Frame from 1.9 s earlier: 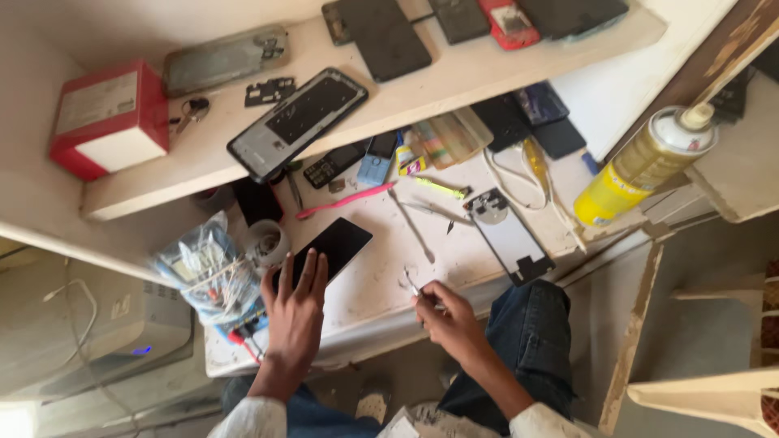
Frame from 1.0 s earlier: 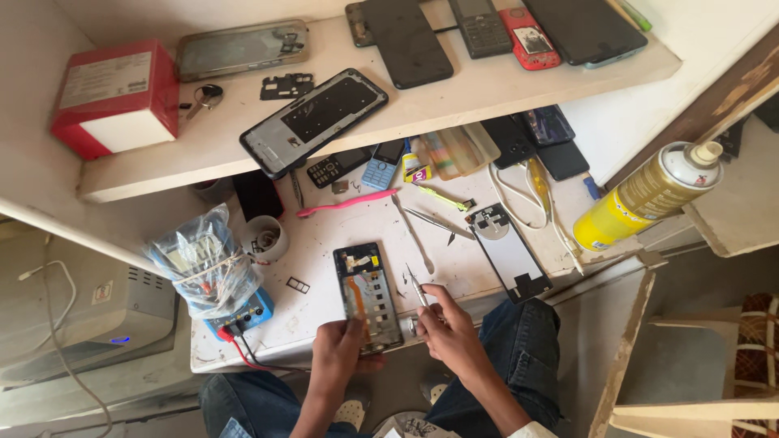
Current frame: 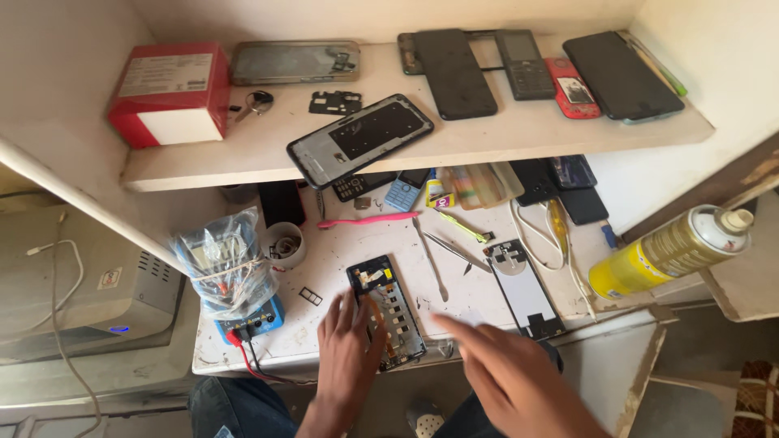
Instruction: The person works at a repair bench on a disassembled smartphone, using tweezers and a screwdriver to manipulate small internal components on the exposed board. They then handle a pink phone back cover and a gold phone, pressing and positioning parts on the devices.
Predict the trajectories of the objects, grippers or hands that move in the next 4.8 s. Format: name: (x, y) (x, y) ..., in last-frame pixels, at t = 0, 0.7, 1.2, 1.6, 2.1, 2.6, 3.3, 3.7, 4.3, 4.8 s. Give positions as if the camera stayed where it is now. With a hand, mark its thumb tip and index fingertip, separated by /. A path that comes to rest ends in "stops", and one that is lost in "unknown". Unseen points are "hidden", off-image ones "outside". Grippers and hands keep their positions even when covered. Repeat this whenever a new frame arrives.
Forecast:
disassembled smartphone with orange flex cable: (386, 313) (393, 292) (399, 288) (397, 290) (401, 290) (394, 289) (398, 298) (398, 298) (396, 297) (392, 295)
slim silver precision screwdriver: hidden hidden hidden (451, 318) (405, 241) (388, 243) (388, 252) (386, 250) (401, 244) (532, 280)
left hand: (377, 326)/(363, 297) (379, 300)/(374, 272) (386, 299)/(379, 268) (386, 293)/(378, 272) (390, 290)/(377, 261) (388, 292)/(375, 271) (386, 292)/(374, 274) (385, 290)/(373, 270) (384, 286)/(371, 275) (376, 281)/(365, 263)
right hand: (472, 358)/(446, 316) (472, 422)/(446, 393) (480, 428)/(464, 406) (449, 330)/(445, 320) (402, 250)/(403, 243) (386, 250)/(386, 241) (387, 259)/(390, 248) (386, 258)/(385, 247) (401, 249)/(401, 247) (535, 285)/(528, 276)

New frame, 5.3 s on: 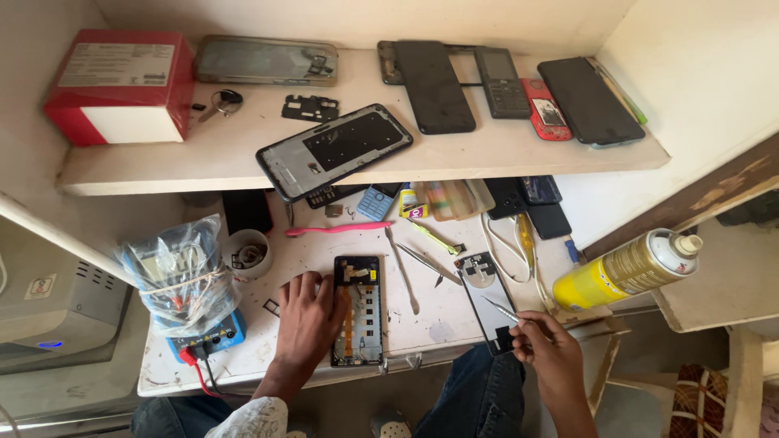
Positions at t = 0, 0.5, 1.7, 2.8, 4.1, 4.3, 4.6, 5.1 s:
slim silver precision screwdriver: (509, 313) (517, 317) (424, 317) (443, 307) (433, 286) stops
left hand: (340, 294)/(330, 279) (340, 295)/(329, 283) (348, 310)/(347, 284) (338, 303)/(344, 294) (366, 415)/(371, 428) (365, 405)/(374, 421) (371, 389)/(380, 397) (365, 387)/(373, 389)
right hand: (525, 323)/(518, 316) (516, 324)/(514, 313) (433, 325)/(422, 313) (447, 321)/(441, 303) (378, 410)/(374, 405) (372, 404)/(375, 399) (380, 386)/(380, 383) (376, 384)/(375, 377)

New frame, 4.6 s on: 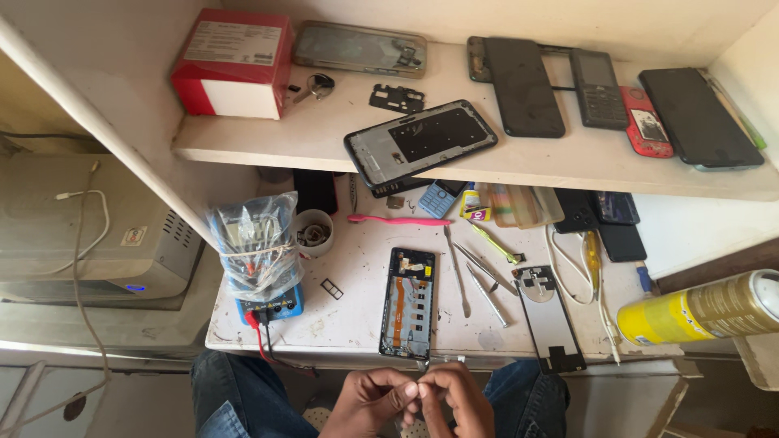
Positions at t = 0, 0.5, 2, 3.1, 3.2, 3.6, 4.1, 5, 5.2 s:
left hand: (414, 386)/(421, 396) (408, 384)/(416, 387) (410, 394)/(410, 393) (403, 342)/(396, 324) (413, 333)/(399, 303) (416, 313)/(395, 272) (407, 313)/(391, 272) stops
right hand: (422, 385)/(423, 382) (420, 383)/(420, 376) (422, 399)/(425, 389) (437, 370)/(439, 362) (438, 357)/(440, 349) (435, 321)/(440, 312) (413, 278)/(416, 270) (408, 276)/(409, 269) (408, 276)/(409, 269)

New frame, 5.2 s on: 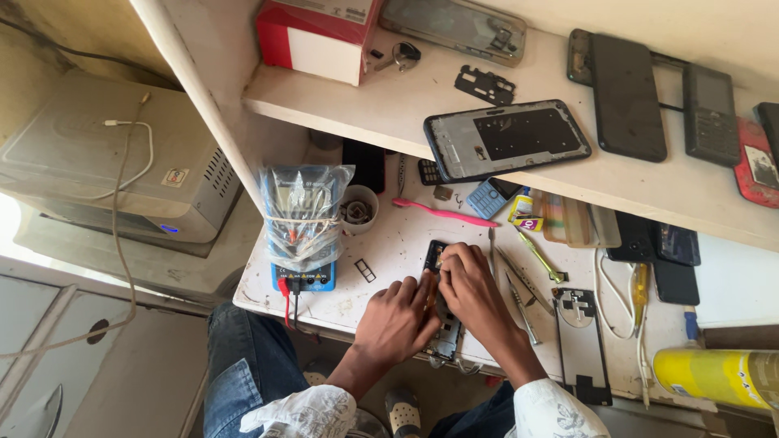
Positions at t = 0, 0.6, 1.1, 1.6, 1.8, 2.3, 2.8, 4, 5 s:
slim silver precision screwdriver: (521, 309) (521, 309) (521, 309) (521, 309) (521, 309) (521, 309) (521, 309) (474, 293) (474, 290)
left hand: (436, 316)/(425, 270) (432, 316)/(430, 282) (432, 315)/(429, 280) (433, 315)/(428, 286) (433, 315)/(429, 282) (432, 314)/(428, 284) (434, 316)/(429, 280) (443, 315)/(432, 268) (441, 316)/(432, 268)
right hand: (443, 275)/(446, 269) (441, 271)/(446, 265) (445, 266)/(448, 261) (445, 266)/(450, 258) (447, 266)/(450, 259) (455, 274)/(455, 265) (443, 274)/(447, 270) (492, 306)/(490, 292) (490, 304)/(488, 291)

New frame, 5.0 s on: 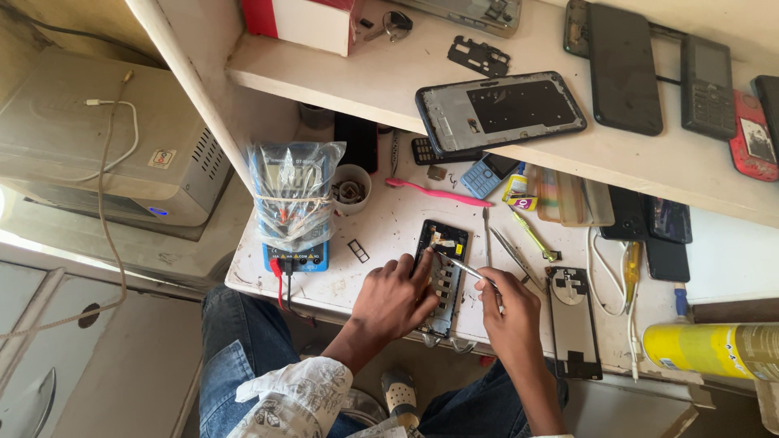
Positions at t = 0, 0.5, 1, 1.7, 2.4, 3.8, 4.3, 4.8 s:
slim silver precision screwdriver: (466, 269) (468, 268) (459, 262) (455, 258) (456, 261) (449, 243) (448, 243) (435, 236)
right hand: (482, 282)/(480, 269) (483, 280)/(481, 270) (476, 273)/(471, 267) (473, 267)/(468, 264) (474, 269)/(463, 268) (460, 247)/(459, 236) (457, 248)/(457, 237) (441, 225)/(442, 224)

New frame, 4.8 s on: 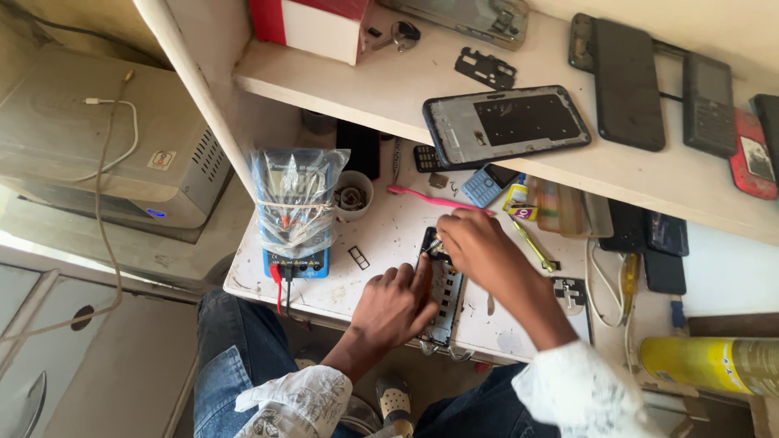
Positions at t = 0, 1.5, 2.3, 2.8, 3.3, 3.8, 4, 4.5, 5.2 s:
disassembled smartphone with orange flex cable: (441, 288) (442, 289) (445, 291) (444, 291) (440, 289) (439, 288) (436, 285) (414, 256) (416, 258)
slim silver precision screwdriver: (435, 245) hidden hidden hidden (478, 247) (447, 404) (437, 403) (453, 398) (569, 323)
left hand: (436, 303)/(419, 254) (431, 298)/(426, 254) (428, 299)/(428, 260) (427, 300)/(427, 258) (427, 299)/(425, 259) (443, 302)/(446, 256) (444, 300)/(441, 255) (418, 270)/(415, 225) (422, 272)/(415, 229)
right hand: (440, 233)/(442, 232) (432, 241)/(439, 228) (439, 237)/(453, 237) (444, 241)/(455, 244) (475, 248)/(482, 262) (464, 415)/(455, 404) (455, 414)/(447, 406) (464, 404)/(460, 389) (569, 325)/(576, 319)

